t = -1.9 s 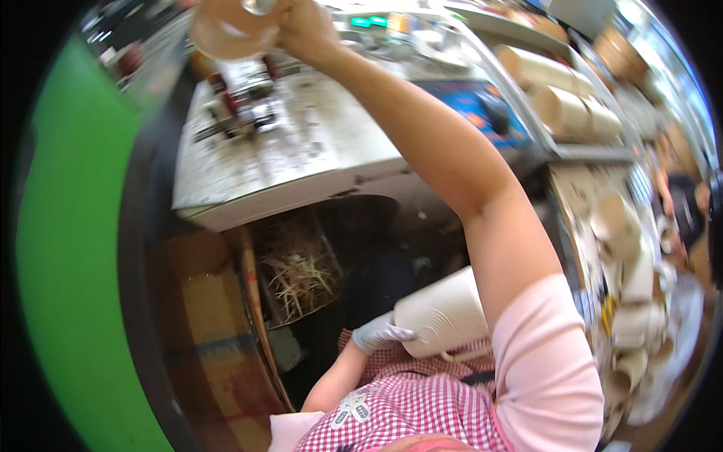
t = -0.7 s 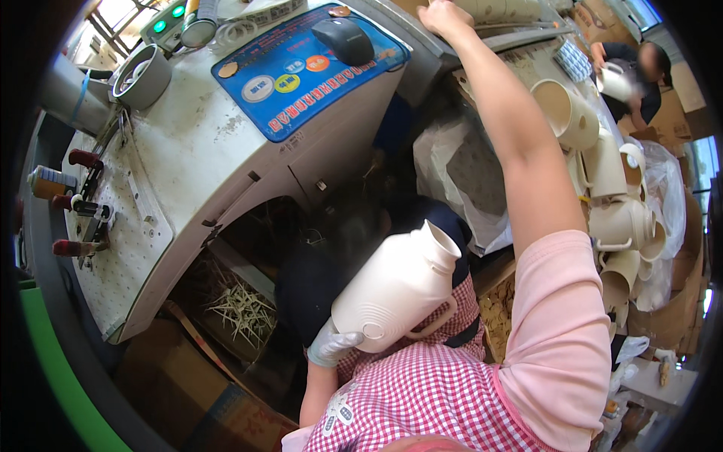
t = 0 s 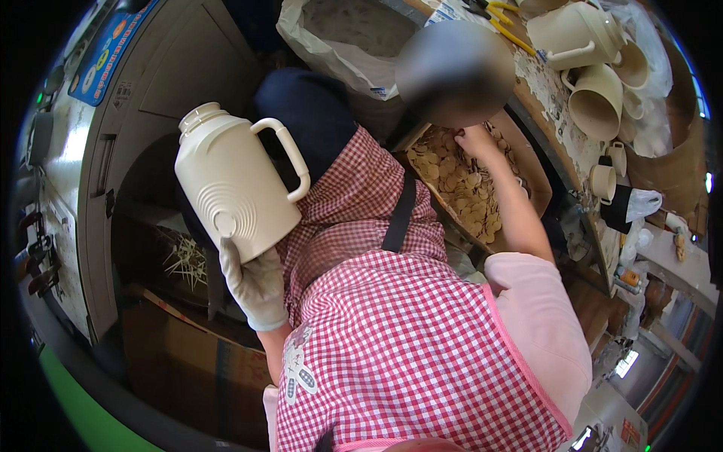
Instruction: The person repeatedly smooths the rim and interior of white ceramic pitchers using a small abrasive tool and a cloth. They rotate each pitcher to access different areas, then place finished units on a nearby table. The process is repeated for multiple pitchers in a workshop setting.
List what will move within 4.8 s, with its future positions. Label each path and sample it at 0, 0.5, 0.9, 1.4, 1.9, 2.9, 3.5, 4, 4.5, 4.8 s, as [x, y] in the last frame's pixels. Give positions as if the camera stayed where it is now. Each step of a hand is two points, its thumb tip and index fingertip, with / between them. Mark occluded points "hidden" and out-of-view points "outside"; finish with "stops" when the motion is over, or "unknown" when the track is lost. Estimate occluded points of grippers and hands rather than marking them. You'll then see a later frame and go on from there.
cream pitcher with handle: [235, 183] [240, 185] [216, 196] [207, 204] [219, 196] [212, 201] [192, 210] [198, 200] [214, 224] [179, 235]
small round tan disc: hidden hidden [261, 206] [262, 210] [252, 216] [212, 218] [216, 199] [229, 171] [250, 240] hidden
trimming knife with yellow and black handle: hidden hidden hidden hidden hidden outside hidden hidden [331, 125] [275, 65]
left hand: [226, 253]/[226, 226] [243, 240]/[241, 213] [260, 231]/[246, 210] [263, 222]/[249, 209] [252, 232]/[236, 217] [203, 246]/[205, 219] [212, 230]/[223, 206] [232, 194]/[253, 189] [244, 249]/[234, 225] [239, 252]/[221, 228]
right hand: [456, 135]/[457, 128] [458, 119]/[457, 114] [266, 196]/[263, 189] [258, 207]/[278, 203] [248, 209]/[271, 172] outside [265, 204]/[213, 200] [292, 170]/[233, 172] [282, 53]/[264, 67] [271, 132]/[254, 65]

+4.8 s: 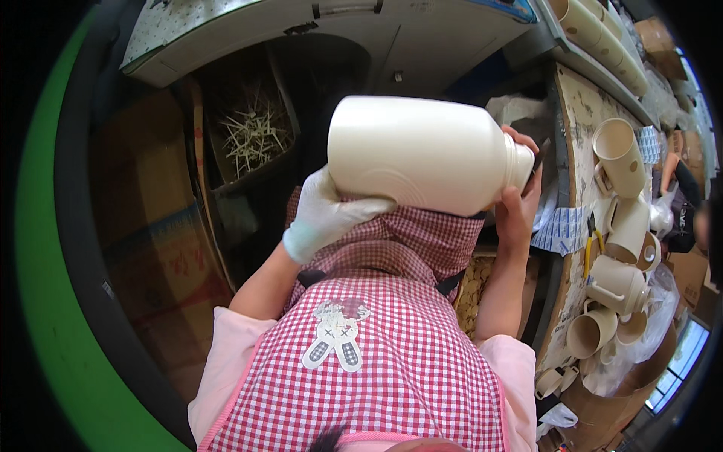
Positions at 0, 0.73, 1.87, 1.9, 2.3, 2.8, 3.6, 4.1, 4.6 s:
cream pitcher with handle: hidden hidden [123, 265] [123, 265] [156, 258] [160, 213] [396, 202] [358, 211] [322, 195]
trimming knife with yellow and black handle: [537, 164] [478, 134] [497, 196] [494, 196] [464, 208] [430, 195] [422, 217] [419, 217] [386, 203]
thin cream plastic sprue: hidden hidden hidden hidden [197, 241] [164, 144] [355, 209] [337, 253] [383, 256]
right hand: [511, 189]/[513, 136] [468, 137]/[472, 139] [496, 175]/[504, 157] [497, 179]/[503, 160] [492, 169]/[484, 160] [439, 170]/[424, 169] [412, 208]/[401, 197] [419, 228]/[418, 207] [373, 212]/[389, 222]

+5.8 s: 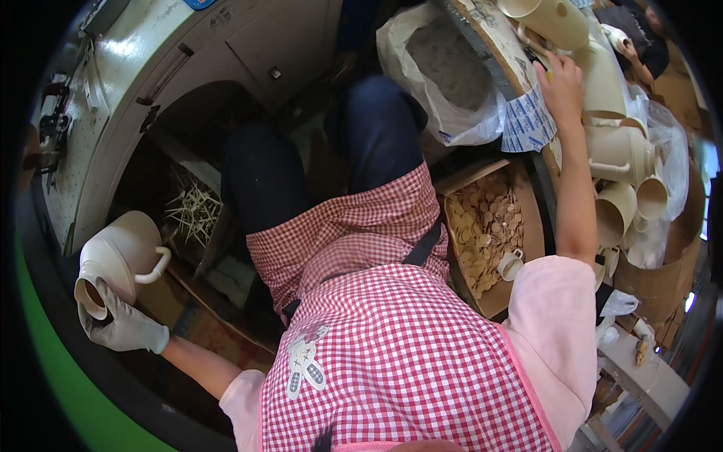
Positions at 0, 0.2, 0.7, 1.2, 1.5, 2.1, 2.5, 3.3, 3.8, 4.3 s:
cream pitcher with handle: [120, 258] [113, 266] [172, 222] [205, 250] [204, 297] [230, 279] [230, 266] [302, 150] [248, 174] [286, 166]
left hand: [100, 287]/[84, 302] [96, 297]/[83, 305] [242, 285]/[137, 224] [310, 244]/[216, 183] [312, 247]/[219, 196] [313, 246]/[243, 200] [308, 248]/[245, 205] [184, 209]/[211, 194] [276, 191]/[290, 152] [278, 225]/[292, 176]
right hand: [535, 58]/[543, 52] [464, 71]/[465, 68] [445, 75]/[454, 76] [300, 252]/[273, 239] [299, 249]/[263, 235] [307, 258]/[271, 244] [309, 266]/[281, 251] [397, 40]/[380, 54] unknown

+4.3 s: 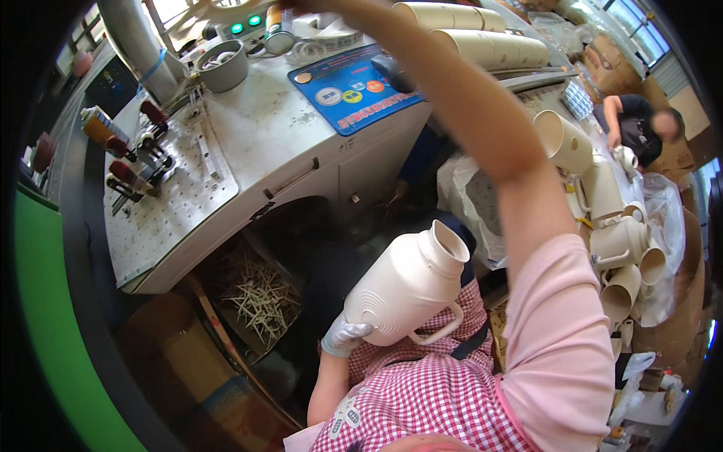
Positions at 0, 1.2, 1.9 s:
left hand: [369, 330]/[377, 291] [377, 328]/[382, 296] [377, 316]/[377, 298]
right hand: [276, 0]/outside [460, 41]/[469, 45] [509, 301]/[515, 297]

